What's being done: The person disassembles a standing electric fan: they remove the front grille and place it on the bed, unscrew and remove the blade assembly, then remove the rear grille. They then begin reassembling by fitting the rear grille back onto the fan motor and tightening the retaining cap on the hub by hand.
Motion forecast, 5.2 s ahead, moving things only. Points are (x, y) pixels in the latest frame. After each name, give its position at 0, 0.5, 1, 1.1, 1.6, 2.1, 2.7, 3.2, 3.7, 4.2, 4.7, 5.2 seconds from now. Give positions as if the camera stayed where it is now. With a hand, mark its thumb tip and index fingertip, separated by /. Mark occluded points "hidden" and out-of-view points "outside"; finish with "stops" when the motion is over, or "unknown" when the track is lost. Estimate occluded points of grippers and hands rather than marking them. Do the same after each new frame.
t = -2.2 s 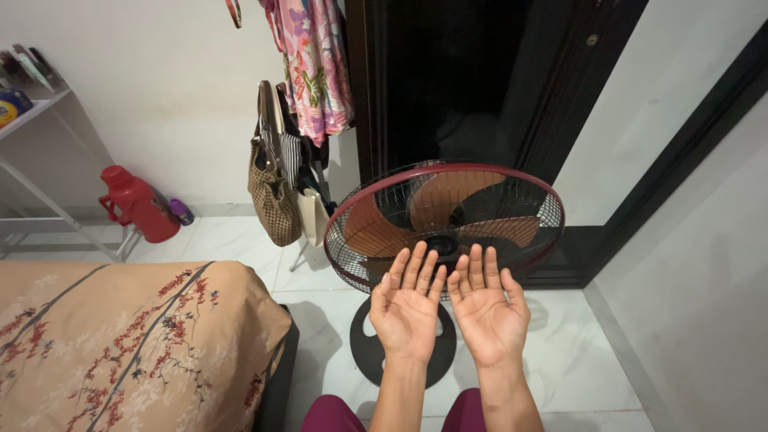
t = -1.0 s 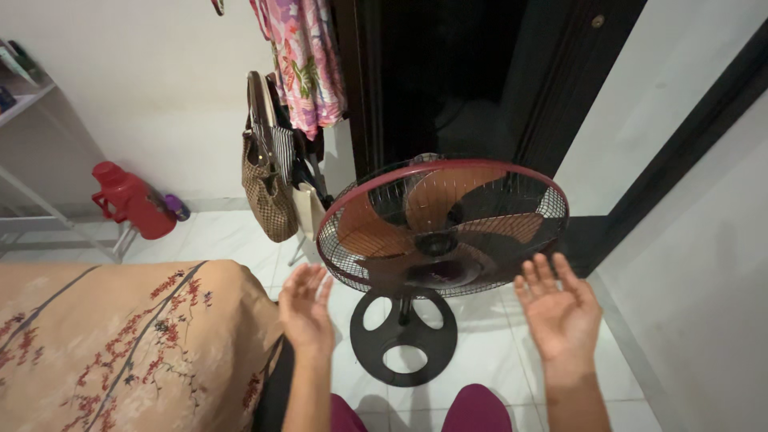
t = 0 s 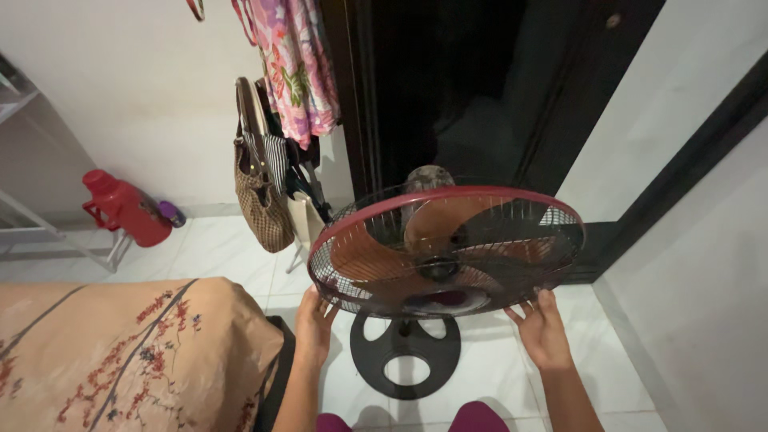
left hand: (312, 290)/(325, 280) (310, 292)/(315, 283) (310, 290)/(311, 281) (310, 291)/(312, 282) (309, 291)/(307, 275) (309, 294)/(307, 281) (310, 289)/(308, 269) (334, 244)/(334, 224) (342, 233)/(341, 217) (342, 231)/(348, 209) stops
right hand: (547, 292)/(534, 274) (531, 299)/(535, 280) (527, 299)/(530, 280) (527, 298)/(530, 279) (527, 298)/(529, 282) (529, 297)/(530, 280) (530, 298)/(530, 281) (525, 295)/(523, 279) (521, 290)/(518, 276) (521, 288)/(524, 271) (505, 200)/(511, 166) (481, 190)/(470, 179)

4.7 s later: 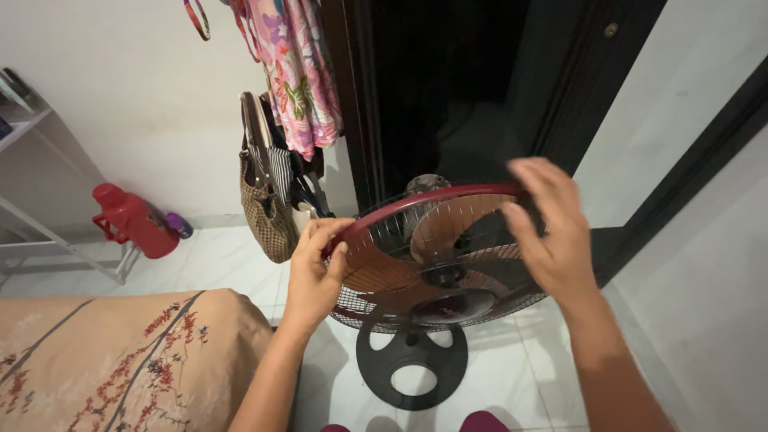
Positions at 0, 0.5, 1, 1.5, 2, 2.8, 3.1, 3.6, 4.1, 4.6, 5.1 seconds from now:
red-rimmed front fan grille: (450, 260) (453, 265) (454, 263) (450, 269) (444, 288) (415, 393) (340, 406) (132, 400) (70, 421) (99, 413) (99, 417)
left hand: (343, 247)/(352, 223) (344, 248)/(352, 223) (347, 252)/(354, 225) (351, 249)/(356, 225) (357, 264)/(362, 241) (271, 352)/(279, 339) outside/(177, 400) outside outside outside outside
right hand: (510, 211)/(515, 176) (484, 201)/(473, 189) (491, 202)/(482, 192) (498, 216)/(488, 201) (497, 255)/(490, 233) outside/(486, 413) outside (330, 367)/(310, 367) (259, 354)/(246, 355) (266, 357)/(256, 357) (269, 350)/(254, 353)

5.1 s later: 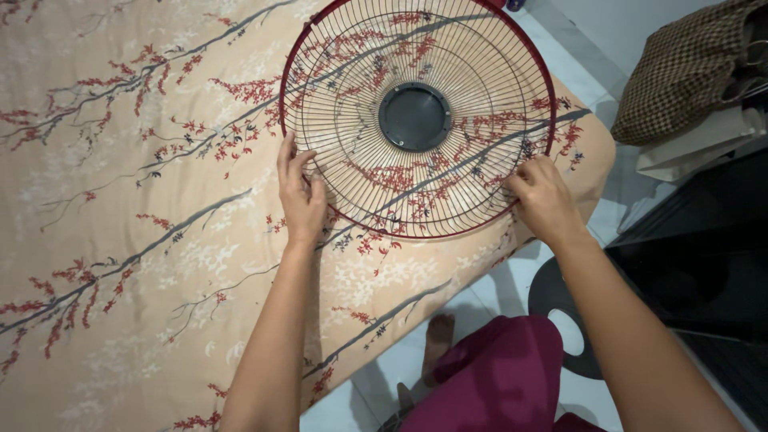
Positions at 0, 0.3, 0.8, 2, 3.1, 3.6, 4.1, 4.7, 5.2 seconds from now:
red-rimmed front fan grille: (415, 115) (415, 114) (433, 79) stops
left hand: (314, 179)/(313, 153) (315, 177)/(314, 150) (326, 169)/(307, 138) outside outside outside outside outside outside
right hand: (517, 194)/(509, 184) (518, 196)/(506, 176) (535, 228)/(534, 191) outside outside outside outside outside outside

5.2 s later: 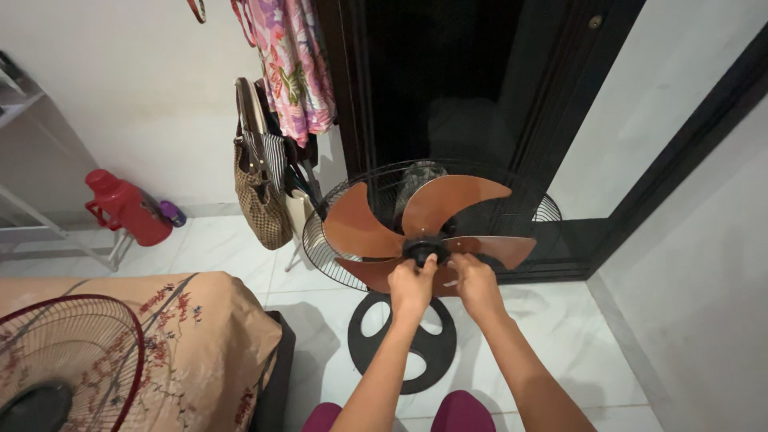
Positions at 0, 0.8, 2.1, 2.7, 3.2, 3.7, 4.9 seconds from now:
left hand: (434, 256)/(423, 272) (425, 258)/(441, 272) (425, 259)/(426, 268) (424, 264)/(425, 266) (414, 270)/(421, 267) stops

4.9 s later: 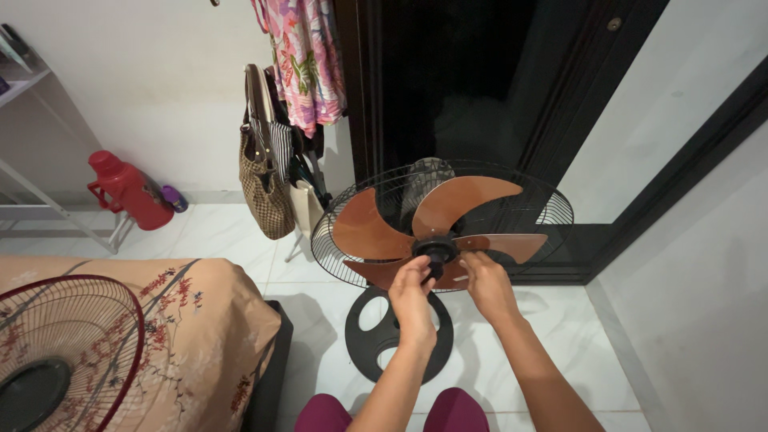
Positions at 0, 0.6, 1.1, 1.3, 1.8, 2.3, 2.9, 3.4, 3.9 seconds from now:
left hand: (412, 268)/(425, 260) (413, 271)/(426, 265) (421, 271)/(430, 262) (417, 275)/(420, 264) (420, 273)/(430, 263) (419, 271)/(422, 264) stops

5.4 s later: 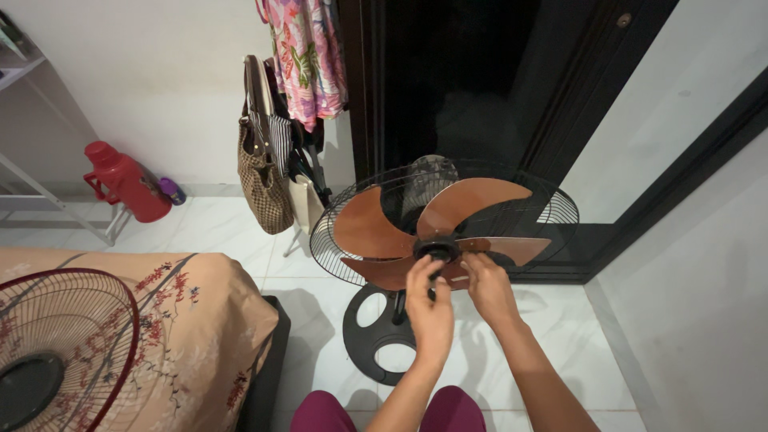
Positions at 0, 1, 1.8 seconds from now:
left hand: (439, 280)/(437, 265) (417, 262)/(420, 263) (439, 269)/(423, 258)

